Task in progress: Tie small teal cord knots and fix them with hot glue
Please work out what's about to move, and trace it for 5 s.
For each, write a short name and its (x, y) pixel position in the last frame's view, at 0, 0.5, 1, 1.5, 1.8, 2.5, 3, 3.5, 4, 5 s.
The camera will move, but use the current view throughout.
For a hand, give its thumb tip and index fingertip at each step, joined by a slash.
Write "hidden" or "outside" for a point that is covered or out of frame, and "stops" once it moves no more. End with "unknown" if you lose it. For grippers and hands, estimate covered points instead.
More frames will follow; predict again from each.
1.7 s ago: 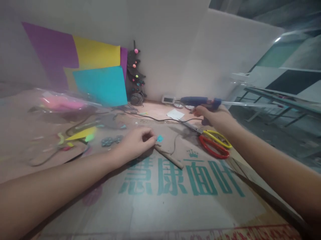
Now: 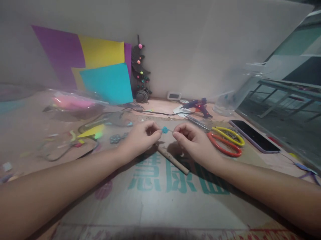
small teal knot on cord: (165, 130) (168, 129) (168, 130) (168, 131) (168, 132) (168, 133) (168, 133) (166, 133) (169, 141) (169, 142)
left hand: (162, 131)/(158, 136) (165, 131)/(161, 136) (165, 134)/(161, 138) (165, 135)/(161, 139) (166, 137)/(162, 141) (167, 137)/(162, 141) (167, 137)/(162, 142) (163, 138)/(161, 143) (166, 145)/(163, 148) (167, 145)/(163, 149)

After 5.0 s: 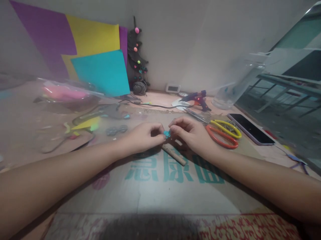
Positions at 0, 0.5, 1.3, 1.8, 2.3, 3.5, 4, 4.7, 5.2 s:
small teal knot on cord: (167, 134) (168, 136) (166, 129) (166, 130) (168, 126) (164, 139) (165, 139) (171, 126) (170, 126)
left hand: (165, 137)/(161, 141) (164, 138)/(162, 141) (163, 133)/(161, 137) (163, 134)/(161, 138) (166, 130)/(165, 136) (164, 127)/(162, 129) (163, 126)/(160, 125) (164, 125)/(164, 125) (167, 127)/(163, 130)
right hand: (171, 127)/(172, 128) (170, 126)/(167, 129) (167, 132)/(168, 131) (167, 130)/(168, 131) (170, 126)/(171, 130) (168, 139)/(170, 143) (168, 138)/(170, 141) (172, 126)/(176, 131) (171, 127)/(175, 131)

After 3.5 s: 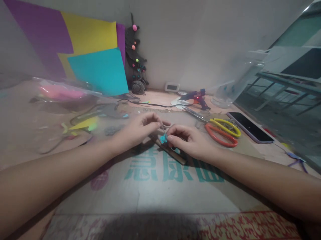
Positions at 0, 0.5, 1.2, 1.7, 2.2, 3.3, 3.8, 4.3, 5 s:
small teal knot on cord: (164, 139) (164, 138) (170, 125) (169, 125) stops
left hand: (163, 126)/(161, 128) (162, 125)/(159, 125) (163, 124)/(163, 124) (166, 126)/(162, 130) (166, 122)/(162, 131) (166, 123)/(164, 136) (168, 131)/(169, 125) (168, 127)/(168, 131) (166, 126)/(163, 135)
right hand: (167, 138)/(169, 142) (167, 137)/(169, 141) (171, 125)/(175, 130) (171, 126)/(174, 130) (170, 127)/(173, 132) stops

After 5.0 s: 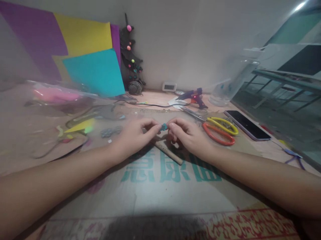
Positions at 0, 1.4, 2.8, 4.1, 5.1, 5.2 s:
right hand: (167, 126)/(168, 132) (166, 127)/(167, 129) (165, 128)/(168, 131) (165, 127)/(167, 131) (164, 129)/(163, 125) (161, 136)/(159, 118)

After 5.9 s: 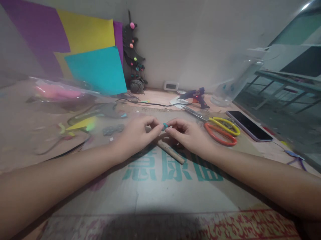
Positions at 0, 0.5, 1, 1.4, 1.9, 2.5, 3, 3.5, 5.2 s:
right hand: (166, 129)/(164, 129) (165, 127)/(168, 131) (166, 128)/(168, 133) (165, 129)/(167, 132) (167, 126)/(167, 129) (168, 124)/(171, 131) (173, 120)/(170, 117) (168, 126)/(169, 130) unknown

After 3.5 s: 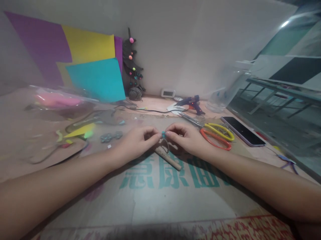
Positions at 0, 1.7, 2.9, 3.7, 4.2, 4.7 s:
blue hot glue gun: (191, 102) hidden (190, 136) stops
small teal knot on cord: (164, 135) (160, 129) stops
left hand: (161, 134)/(160, 141) (159, 129)/(156, 134) stops

